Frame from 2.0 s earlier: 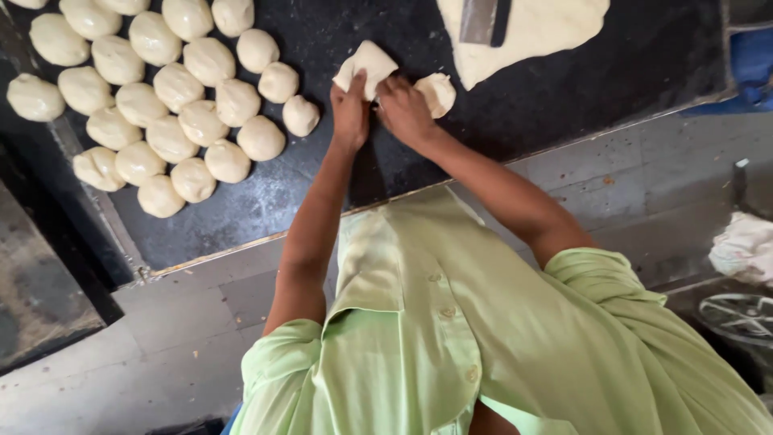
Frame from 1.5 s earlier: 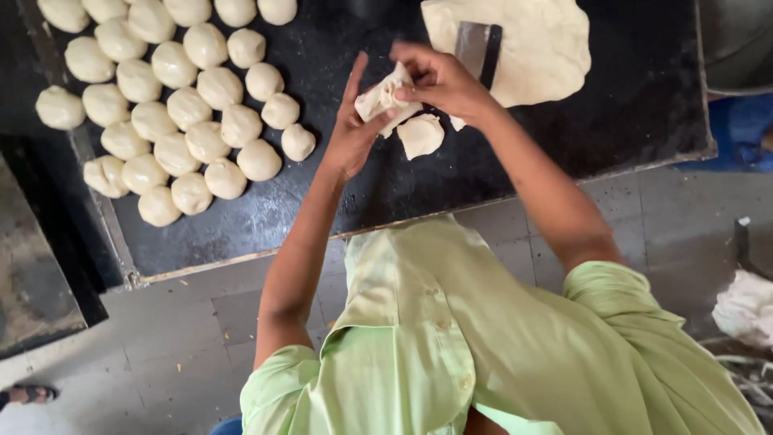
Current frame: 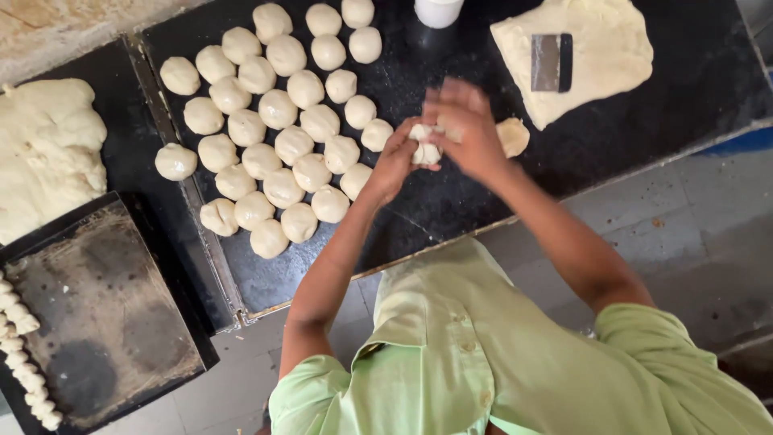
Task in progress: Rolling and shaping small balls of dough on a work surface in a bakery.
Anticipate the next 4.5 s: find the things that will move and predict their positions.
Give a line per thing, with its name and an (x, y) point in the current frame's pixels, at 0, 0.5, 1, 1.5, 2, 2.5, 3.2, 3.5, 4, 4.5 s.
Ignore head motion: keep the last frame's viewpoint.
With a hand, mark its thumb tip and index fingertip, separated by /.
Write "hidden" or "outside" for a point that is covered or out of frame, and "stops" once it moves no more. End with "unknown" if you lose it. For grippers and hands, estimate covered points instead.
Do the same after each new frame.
small portion of dough: (425, 144) (423, 136) (399, 161) (330, 59) (351, 79) stops
small portion of dough: (433, 132) (433, 132) (433, 132) (433, 132) (433, 132) (387, 148) (406, 125) (375, 103) (395, 110) (401, 104)
small flat scrap of dough: (512, 137) (512, 137) (512, 137) (512, 137) (512, 137) (429, 137) (427, 132) (444, 126) (455, 122) (468, 117)
left hand: (416, 143)/(427, 119) (384, 109)/(409, 98) (334, 125)/(368, 73) (282, 160)/(273, 116) (393, 171)/(393, 153) (385, 151)/(383, 139) (416, 120)/(409, 103) (371, 95)/(368, 77) (385, 104)/(393, 91) (406, 117)/(387, 97)
right hand: (430, 133)/(425, 110) (415, 144)/(413, 121) (383, 171)/(380, 161) (338, 64)/(341, 48) (461, 143)/(459, 127) (428, 140)/(427, 118) (421, 138)/(423, 121) (445, 143)/(441, 128) (406, 140)/(397, 108) (408, 104)/(400, 86)

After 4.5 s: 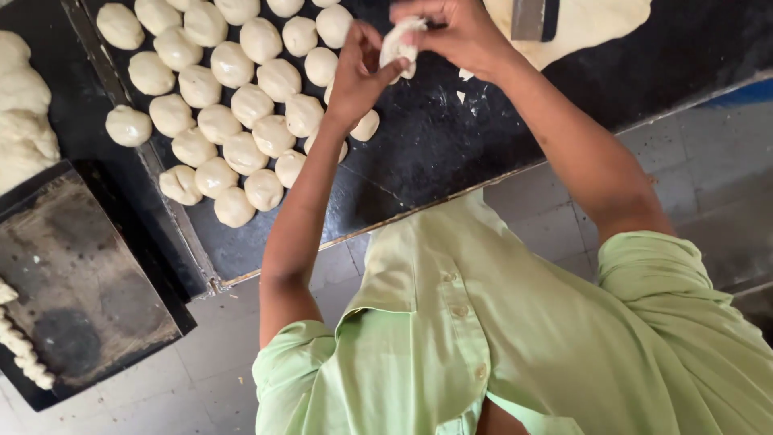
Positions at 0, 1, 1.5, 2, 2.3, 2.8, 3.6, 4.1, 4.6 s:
small portion of dough: (401, 46) (423, 43) (424, 60) (416, 65) (414, 85) (415, 91) (381, 61) stops
left hand: (408, 62)/(384, 38) (421, 36)/(415, 32) (428, 63)/(431, 23) (397, 69)/(412, 36) (355, 32)/(405, 13) (345, 60)/(356, 6) (458, 103)/(457, 80) (463, 129)/(457, 104) (468, 136)/(459, 110)
right hand: (409, 46)/(399, 24) (444, 91)/(445, 80) (429, 77)/(427, 53) (426, 88)/(423, 47) (407, 85)/(411, 62) (388, 91)/(398, 69) (484, 52)/(496, 30) outside (560, 2)/outside

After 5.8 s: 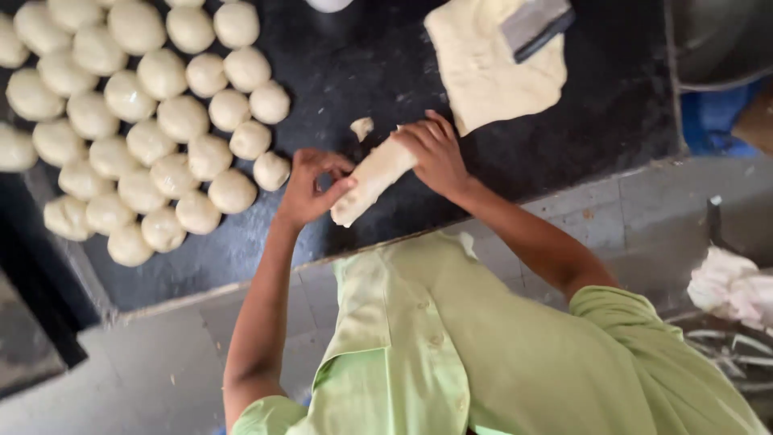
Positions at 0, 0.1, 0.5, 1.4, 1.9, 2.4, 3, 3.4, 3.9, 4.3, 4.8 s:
metal dough scraper with black handle: (537, 27) (537, 27) (537, 27) (537, 27) (511, 40) (306, 184) (361, 105) (374, 39) (453, 39) stops
long strip of dough: (374, 179) (346, 182) (339, 121) (301, 137) (306, 139) (310, 127) (326, 136) (326, 136) (326, 136) (347, 81) (376, 72)
small portion of dough: hidden hidden hidden hidden hidden hidden (323, 174) (300, 168) (319, 161) (350, 150) (329, 196)
left hand: (354, 178)/(349, 166) (351, 192)/(336, 172) (386, 129)/(351, 95) (319, 179)/(300, 149) (320, 195)/(299, 167) (322, 171)/(318, 157) (313, 179)/(309, 163) (290, 176)/(285, 156) (319, 166)/(306, 144) (352, 154)/(342, 128) (329, 193)/(324, 180)
right hand: (411, 150)/(393, 131) (402, 163)/(375, 148) (406, 87)/(373, 75) (362, 152)/(334, 131) (448, 92)/(445, 66) (325, 162)/(326, 135) (358, 86)/(374, 62) (377, 54)/(389, 29) (423, 75)/(420, 72) (374, 72)/(368, 60) (338, 114)/(332, 84)

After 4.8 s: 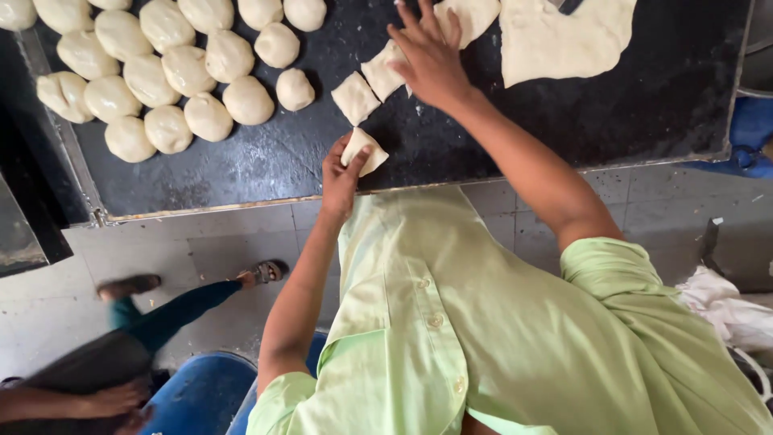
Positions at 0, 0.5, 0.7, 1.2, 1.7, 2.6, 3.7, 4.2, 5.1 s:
small portion of dough: (364, 152) (375, 140) (379, 138) (473, 85) (448, 120) (450, 84) stops
small portion of dough: (355, 98) (355, 98) (313, 115) (360, 116) (447, 84) (344, 68) (357, 49) (338, 65) (234, 49)
small portion of dough: (384, 75) (401, 93) (361, 100) (378, 100) (378, 100) (378, 100) (378, 100) (378, 100) (365, 121)
left hand: (367, 149)/(362, 134) (388, 147)/(352, 106) (326, 111)/(323, 100) (373, 118)/(367, 105) (440, 84)/(430, 67) (362, 72)/(366, 37) (356, 58)/(365, 21) (296, 10)/(362, 4) (354, 94)/(322, 49)
right hand: (391, 65)/(392, 29) (385, 119)/(411, 93) (386, 100)/(392, 88) (475, 100)/(483, 99) (433, 137)/(442, 121) (372, 93)/(360, 75) (388, 76)/(373, 57) (350, 95)/(354, 72) (362, 122)/(364, 110)

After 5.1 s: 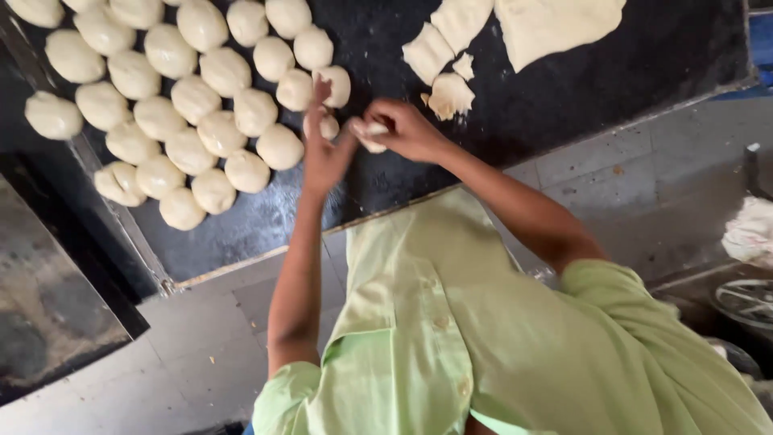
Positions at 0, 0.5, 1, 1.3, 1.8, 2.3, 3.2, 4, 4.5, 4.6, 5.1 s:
small portion of dough: (451, 95) (418, 111) (401, 106) (454, 39) stops
small portion of dough: (373, 135) (371, 98) (373, 98) (318, 73) (340, 62) (333, 83) (381, 64) (389, 60) (350, 78) (343, 116) (306, 89)
left hand: (358, 115)/(320, 79) (377, 99)/(360, 75) (384, 86)/(387, 76) (307, 63)/(296, 42) (331, 65)/(335, 34) (349, 106)/(321, 83) (380, 76)/(344, 21) (375, 59)/(387, 24) (284, 26)/outside (235, 65)/outside (282, 107)/(220, 52)
right hand: (370, 137)/(371, 125) (415, 114)/(434, 90) (399, 110)/(402, 94) (449, 110)/(436, 97) (369, 122)/(345, 80) (354, 79)/(343, 60) (399, 97)/(396, 82) (398, 72)/(389, 60) (351, 112)/(345, 58) (318, 91)/(322, 73) (281, 113)/(293, 74)

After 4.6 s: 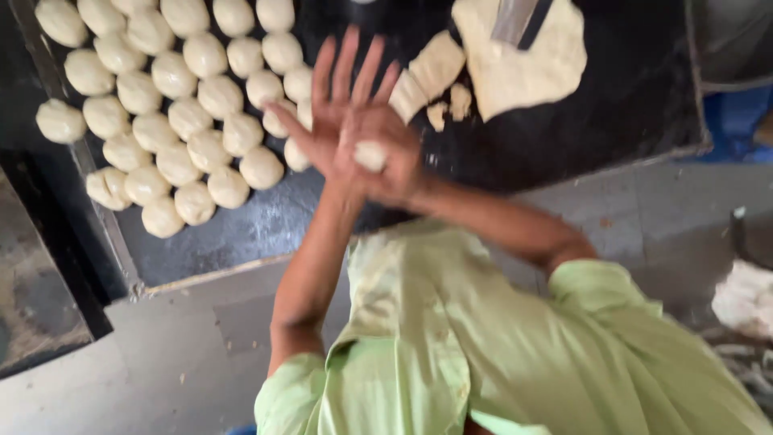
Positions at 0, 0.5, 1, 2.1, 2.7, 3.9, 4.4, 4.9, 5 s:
small portion of dough: (371, 155) (338, 131) (348, 144) (348, 144) (348, 144) (348, 144) hidden hidden hidden
small portion of dough: (407, 94) (407, 94) (419, 95) (406, 117) (395, 110) (403, 119) (393, 96) (413, 107) (412, 115)
left hand: (279, 107)/(347, 49) (311, 145)/(263, 96) (335, 164)/(320, 139) (395, 112)/(398, 99) (392, 118)/(393, 100) (395, 123)/(384, 114) (394, 94)/(391, 74) (407, 104)/(414, 74) (405, 114)/(419, 87)
right hand: (346, 134)/(350, 119) (309, 150)/(323, 119) (409, 70)/(411, 49) (422, 113)/(426, 106) (407, 136)/(398, 113) (414, 117)/(415, 76) (407, 133)/(404, 124) (421, 145)/(417, 119) (418, 120)/(423, 80)

